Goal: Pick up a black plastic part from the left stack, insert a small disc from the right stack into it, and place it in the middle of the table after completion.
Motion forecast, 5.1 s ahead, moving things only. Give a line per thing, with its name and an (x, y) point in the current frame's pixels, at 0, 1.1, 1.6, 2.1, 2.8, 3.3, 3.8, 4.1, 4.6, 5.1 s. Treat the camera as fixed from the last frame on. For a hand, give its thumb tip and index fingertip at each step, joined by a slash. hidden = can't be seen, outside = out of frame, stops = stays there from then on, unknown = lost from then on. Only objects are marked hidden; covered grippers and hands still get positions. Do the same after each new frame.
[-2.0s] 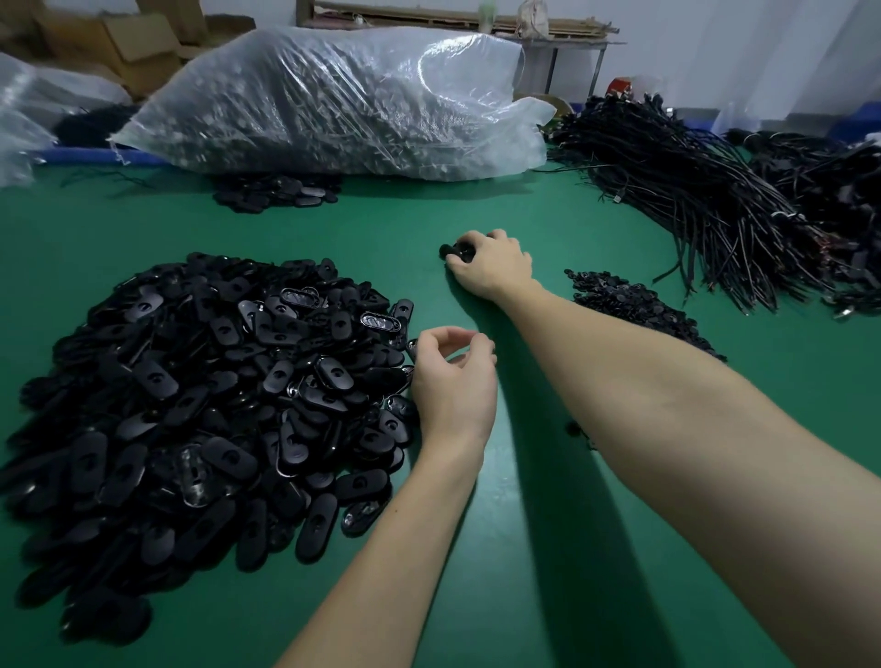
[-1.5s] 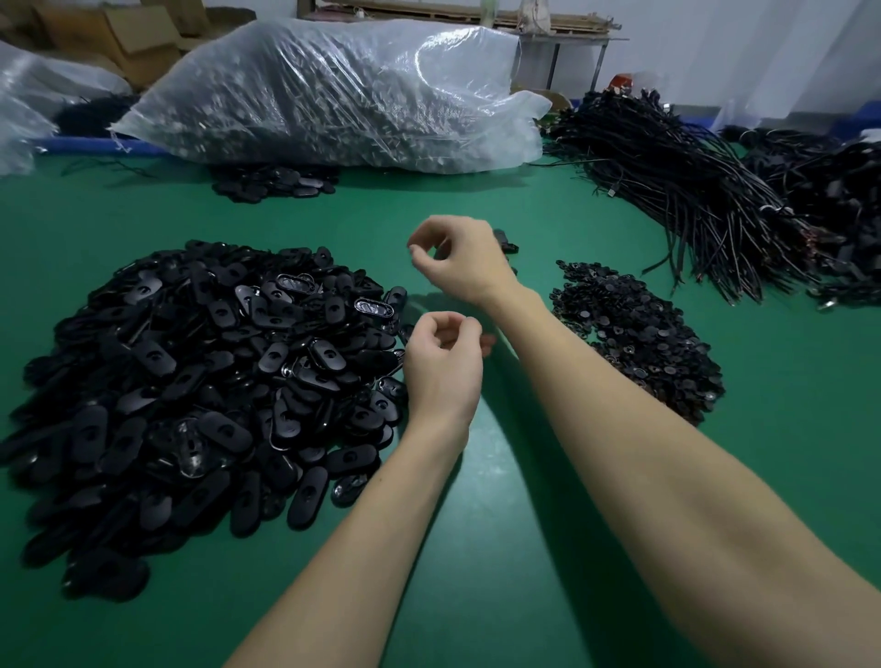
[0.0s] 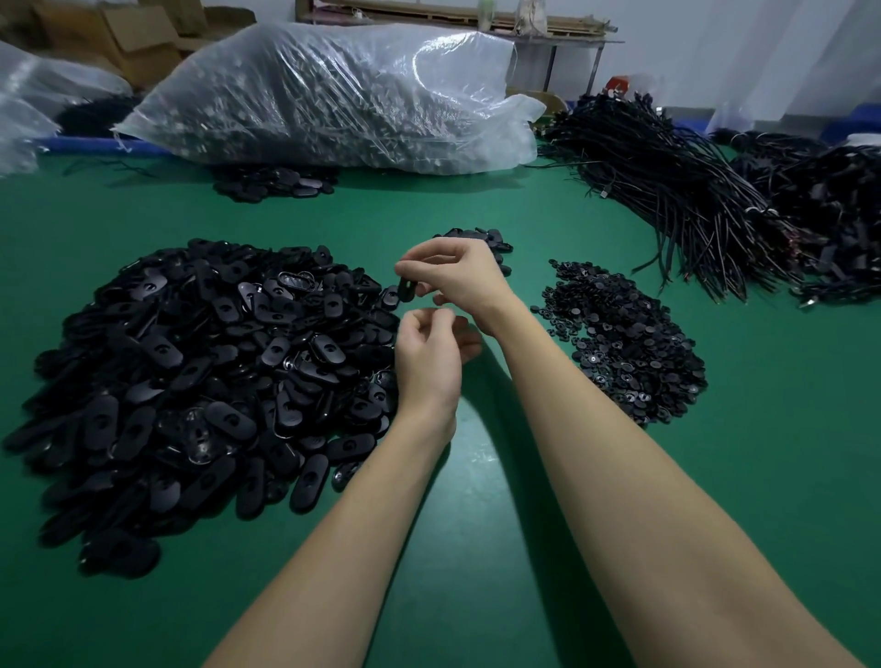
black oval plastic part: (407, 288) (451, 310) (470, 312) (473, 301) (472, 298) (474, 296) (475, 300) (484, 309) (485, 317) (483, 320)
small black disc: hidden hidden (530, 294) (500, 286) (498, 292) (484, 289) hidden hidden hidden hidden
left hand: (445, 310)/(449, 315) (464, 326)/(454, 287) (455, 308)/(471, 302) (459, 308)/(463, 303) (462, 309)/(462, 302) (470, 312)/(467, 301) (475, 318)/(473, 303) (479, 321)/(484, 311) (483, 324)/(487, 318) (484, 328)/(488, 323)
right hand: (401, 274)/(407, 271) (552, 327)/(549, 327) (531, 294)/(536, 294) (501, 293)/(503, 284) (498, 299)/(503, 290) (494, 290)/(491, 289) (487, 297)/(488, 293) (483, 317)/(488, 303) (499, 323)/(500, 315) (499, 328)/(503, 322)

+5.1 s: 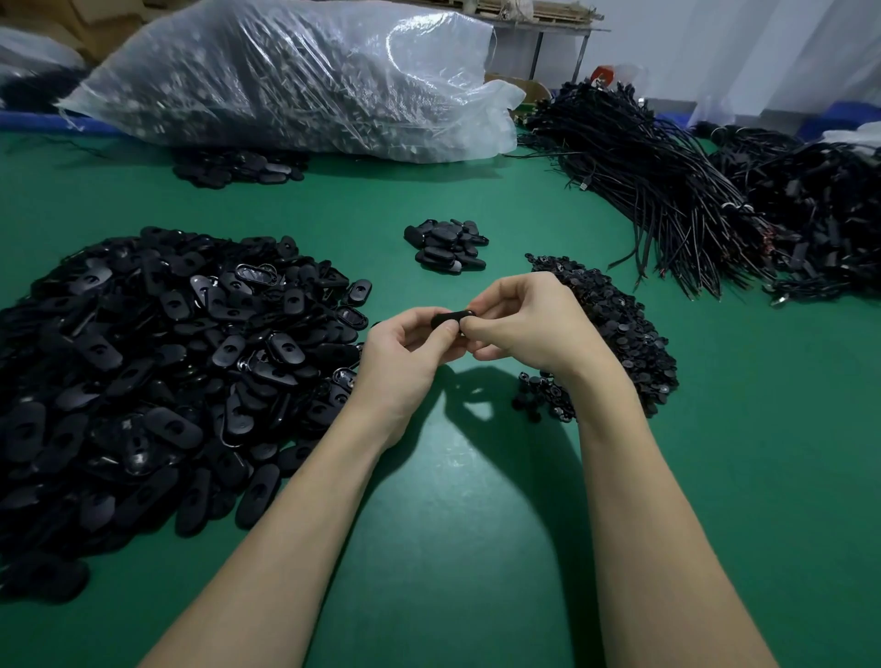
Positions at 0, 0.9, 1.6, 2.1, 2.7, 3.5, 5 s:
black oval plastic part: (452, 318) (460, 244) hidden hidden hidden hidden hidden
black oval plastic part: (358, 292) (358, 292) (358, 292) (359, 297) (448, 321) (442, 308) (445, 319)
small black disc: hidden hidden hidden hidden hidden (519, 293) (460, 314)
left hand: (453, 326)/(457, 321) (423, 291)/(458, 327) (429, 324)/(439, 312) (428, 320)/(441, 317) (437, 312)/(443, 315) (440, 314)/(432, 310) (453, 328)/(449, 298)
right hand: (468, 327)/(472, 320) (457, 246)/(455, 243) (383, 274)/(362, 268) (358, 302)/(363, 293) (469, 301)/(463, 302) (519, 298)/(521, 300) (466, 314)/(465, 312)

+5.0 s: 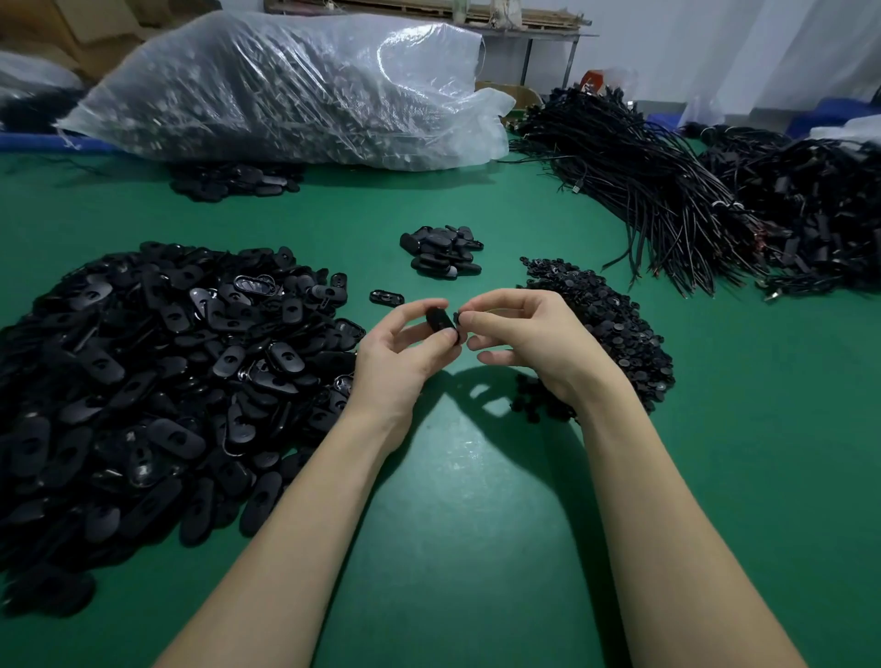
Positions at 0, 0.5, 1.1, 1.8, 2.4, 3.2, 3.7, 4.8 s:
black oval plastic part: (442, 324) (449, 318) (449, 320) (439, 321) (442, 324) (441, 327) (439, 284) hidden
left hand: (451, 332)/(446, 303) (433, 316)/(439, 307) (432, 319)/(442, 311) (444, 328)/(439, 314) (444, 330)/(436, 317) (442, 333)/(434, 320) (424, 311)/(422, 306) (428, 316)/(431, 319)
right hand: (463, 318)/(462, 316) (470, 313)/(467, 311) (466, 315)/(466, 315) (449, 314)/(468, 308) (460, 325)/(462, 320) (456, 329)/(460, 330) (450, 289)/(445, 285) (404, 289)/(400, 291)

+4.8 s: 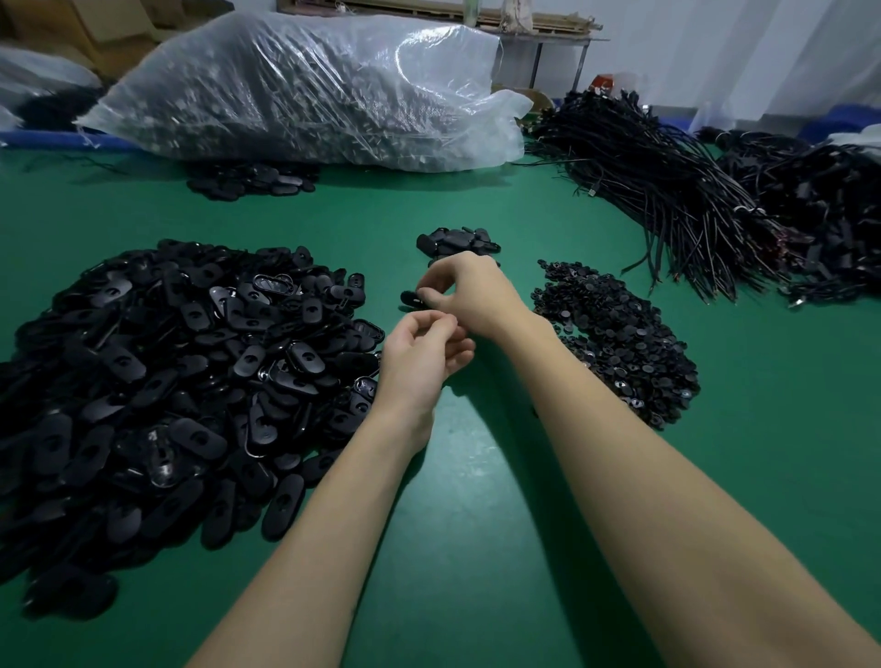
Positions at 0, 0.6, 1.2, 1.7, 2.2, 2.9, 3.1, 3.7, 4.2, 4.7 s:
black oval plastic part: (416, 299) (471, 326) (464, 313) (471, 313) (472, 310) (476, 310) stops
left hand: (448, 318)/(452, 321) (448, 323)/(450, 311) (464, 325)/(461, 296) (452, 319)/(457, 304) (454, 314)/(462, 313) (457, 315)/(464, 309) (458, 316)/(464, 308) (471, 323)/(471, 308) stops
right hand: (423, 290)/(418, 293) (504, 303)/(501, 315) (574, 336)/(558, 332) (509, 310)/(499, 301) (499, 312)/(495, 304) (515, 303)/(494, 303) (510, 306)/(506, 298) (502, 306)/(500, 307) stops

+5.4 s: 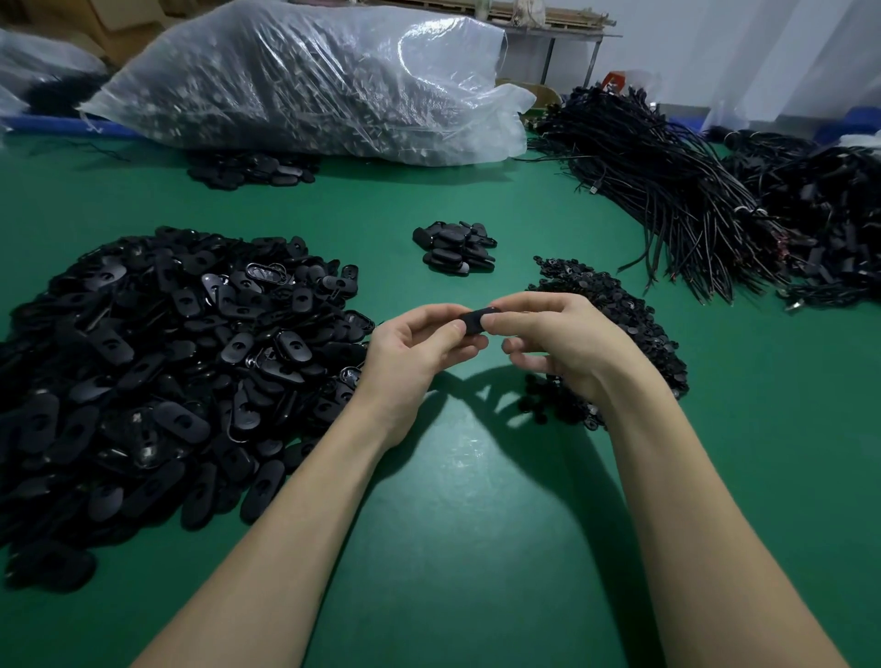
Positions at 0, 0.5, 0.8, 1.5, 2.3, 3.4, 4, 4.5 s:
black oval plastic part: (478, 321) (468, 324) (466, 330) (469, 284) hidden hidden hidden hidden
black oval plastic part: hidden hidden hidden hidden (384, 331) (467, 313) stops
left hand: (460, 326)/(469, 318) (471, 335)/(475, 325) (468, 340)/(470, 330) (449, 309)/(442, 301) (455, 320)/(462, 320) (453, 310)/(453, 318) (452, 317)/(454, 320) (452, 320)/(452, 322)
right hand: (482, 324)/(484, 315) (484, 331)/(480, 324) (483, 335)/(482, 333) (471, 286)/(472, 273) (405, 280)/(401, 282) (491, 327)/(482, 316) (517, 320)/(510, 320) (495, 303)/(486, 308)

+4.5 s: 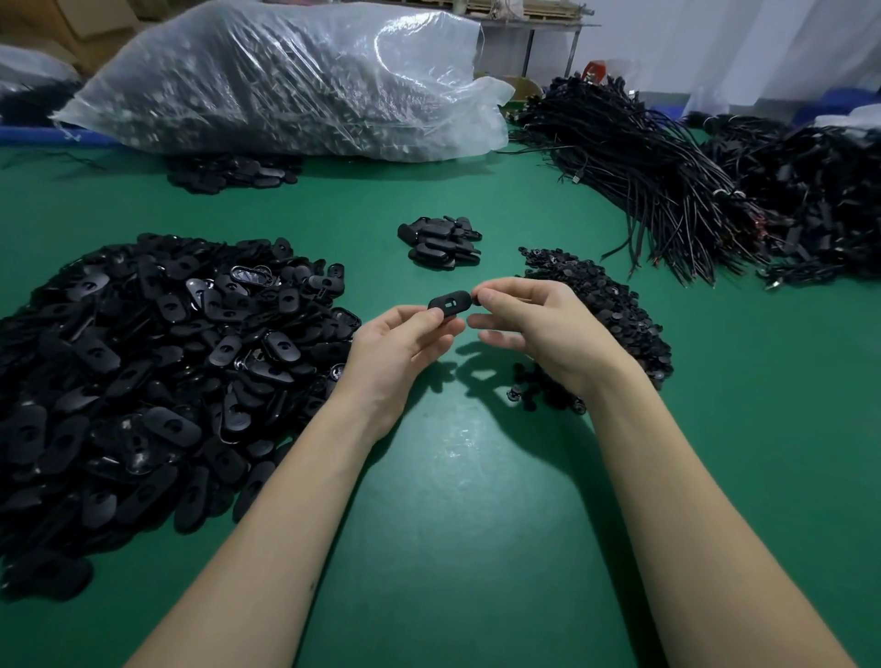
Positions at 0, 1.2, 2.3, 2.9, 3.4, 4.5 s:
black oval plastic part: (450, 303) (455, 303) (455, 306) (450, 310) (449, 318) (455, 242)
left hand: (438, 313)/(439, 315) (437, 307)/(446, 298) (445, 315)/(451, 306) (448, 321)/(448, 312) (448, 329)/(451, 320) (428, 303)/(427, 299)
right hand: (480, 294)/(472, 300) (483, 295)/(478, 294) (467, 305)/(473, 301) (466, 318)/(464, 310) (467, 327)/(467, 322) (445, 238)/(452, 234)

